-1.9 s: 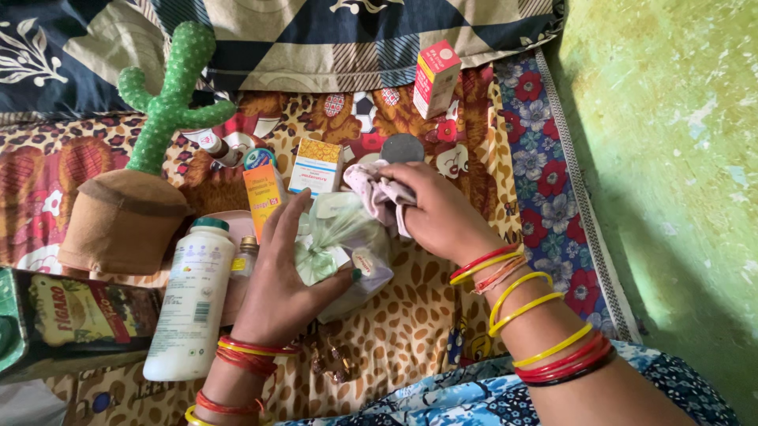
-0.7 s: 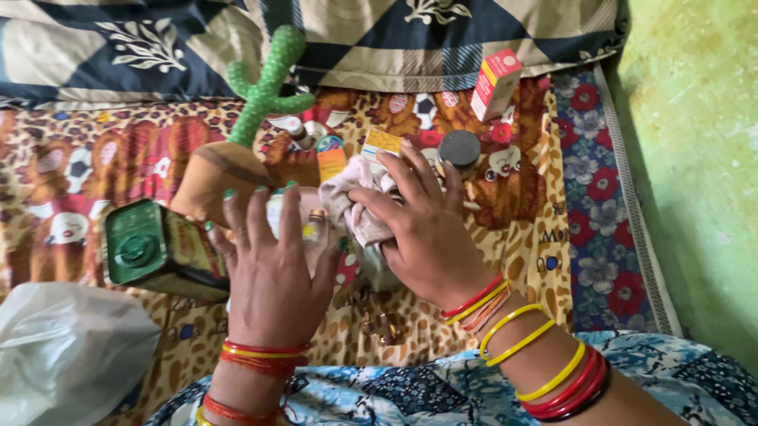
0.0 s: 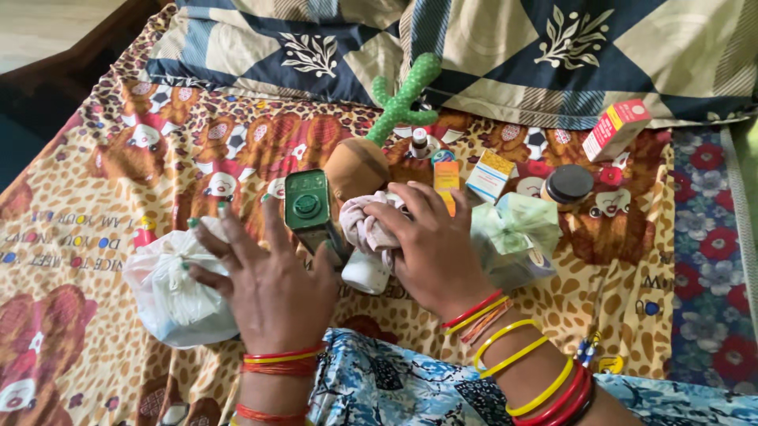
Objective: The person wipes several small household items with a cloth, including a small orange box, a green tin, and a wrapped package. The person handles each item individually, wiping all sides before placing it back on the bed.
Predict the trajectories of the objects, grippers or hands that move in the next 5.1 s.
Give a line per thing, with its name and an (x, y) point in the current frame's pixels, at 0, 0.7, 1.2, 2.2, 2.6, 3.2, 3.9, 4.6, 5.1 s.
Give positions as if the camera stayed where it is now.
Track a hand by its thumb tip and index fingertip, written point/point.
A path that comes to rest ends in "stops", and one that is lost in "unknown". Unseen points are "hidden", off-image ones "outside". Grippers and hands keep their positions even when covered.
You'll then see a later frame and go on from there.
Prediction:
pale pink cloth: (370, 222) (273, 262) (148, 264) (153, 285) (143, 280) (194, 255) (205, 230) (242, 246) (183, 255)
white knotted plastic bag package: (184, 288) (184, 288) (166, 289) (141, 297) (133, 294) (150, 290) (169, 294) (183, 291) (167, 292)
left hand: (324, 247)/(262, 196) (197, 282)/(132, 271) (195, 295)/(133, 282) (129, 314)/(95, 297) (131, 313)/(77, 291) (168, 276)/(103, 283) (162, 293)/(155, 263) (167, 277)/(161, 266) (180, 276)/(123, 270)
right hand: (401, 249)/(370, 208) (304, 273)/(266, 233) (173, 265)/(145, 232) (173, 297)/(169, 258) (162, 296)/(138, 260) (198, 260)/(205, 224) (216, 246)/(205, 222) (249, 249)/(236, 238) (204, 271)/(180, 245)

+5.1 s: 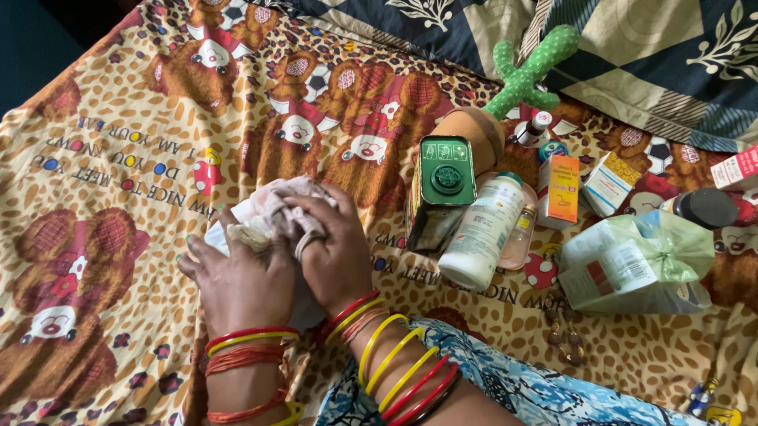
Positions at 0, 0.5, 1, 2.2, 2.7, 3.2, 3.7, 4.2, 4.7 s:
pale pink cloth: (294, 208) (345, 199) (312, 201) (316, 211) (304, 197) (326, 196) (316, 204) (346, 200) (313, 199)
white knotted plastic bag package: (261, 243) (293, 264) (276, 260) (273, 267) (266, 253) (283, 249) (282, 252) (286, 243) (276, 241)
left hand: (280, 230)/(218, 208) (291, 246)/(287, 197) (292, 248)/(196, 194) (267, 280)/(180, 231) (244, 269)/(207, 196) (241, 248)/(246, 209) (283, 223)/(243, 197) (287, 222)/(228, 198) (290, 224)/(232, 200)
right hand: (313, 230)/(292, 197) (353, 205)/(348, 183) (328, 220)/(311, 193) (337, 228)/(318, 199) (322, 233)/(304, 190) (339, 216)/(334, 180) (334, 224)/(319, 184) (361, 219)/(355, 193) (333, 219)/(320, 197)

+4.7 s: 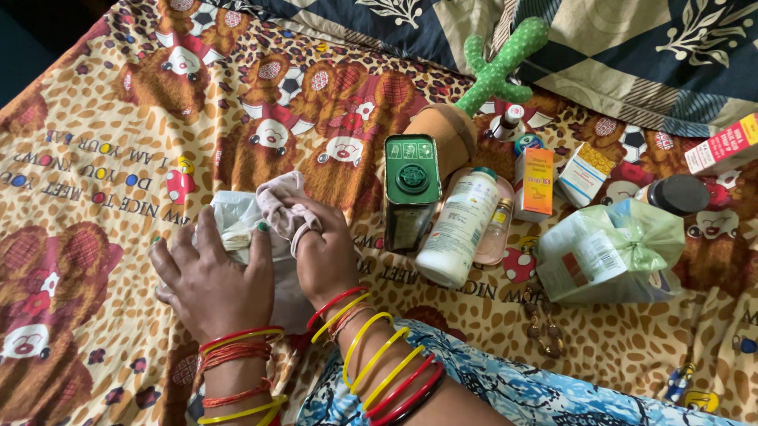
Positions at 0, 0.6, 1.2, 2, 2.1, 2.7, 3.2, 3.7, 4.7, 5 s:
pale pink cloth: (284, 206) (286, 207) (278, 211) (341, 226) (355, 229) (535, 245) (655, 245) outside outside outside
white knotted plastic bag package: (258, 251) (258, 252) (252, 249) (230, 247) (230, 247) (230, 247) (230, 247) (230, 247) hidden hidden
left hand: (262, 233)/(202, 212) (248, 233)/(196, 217) (251, 228)/(199, 211) (322, 235)/(235, 182) (334, 246)/(252, 180) (491, 266)/(483, 165) (585, 272)/(591, 180) (678, 277)/(686, 186) (722, 289)/(728, 207) outside
right hand: (306, 225)/(291, 204) (301, 222)/(282, 206) (310, 230)/(295, 207) (354, 253)/(341, 222) (367, 261)/(351, 226) (558, 279)/(528, 233) (672, 290)/(653, 227) outside outside outside

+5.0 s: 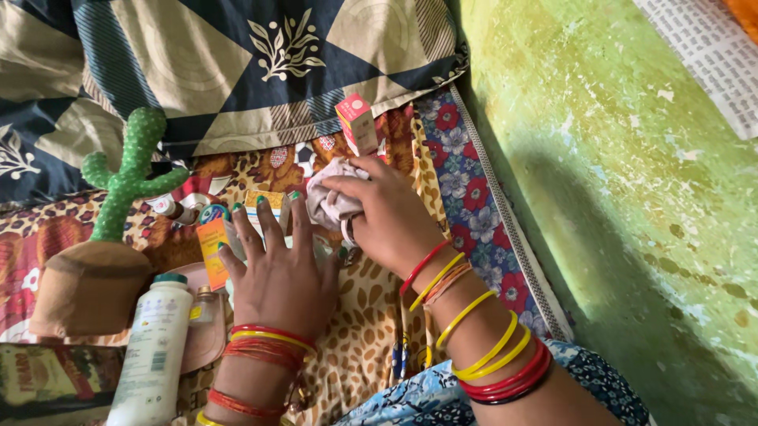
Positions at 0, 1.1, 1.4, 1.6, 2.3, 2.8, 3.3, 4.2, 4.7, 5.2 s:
pale pink cloth: (334, 198) (367, 116) (370, 119) (371, 116) (376, 119) (382, 80) (341, 128) (351, 137) (346, 149) (367, 122)
red and white syrup box: (356, 124) (356, 124) (356, 124) (356, 124) (356, 112) (352, 143) (333, 184) (325, 154) (305, 155) (327, 154)
left hand: (334, 254)/(292, 190) (357, 154)/(336, 92) (361, 165)/(338, 109) (368, 139)/(340, 80) (375, 134)/(356, 82) (334, 91)/(334, 88) (308, 118)/(335, 108) (300, 120)/(329, 106) (269, 121)/(303, 107) (304, 121)/(332, 114)
right hand: (362, 212)/(327, 182) (391, 131)/(376, 95) (393, 131)/(378, 96) (392, 131)/(381, 93) (393, 132)/(381, 98) (388, 108)/(396, 57) (348, 150)/(340, 115) (344, 157)/(351, 140) (309, 164)/(322, 124) (353, 122)/(368, 86)

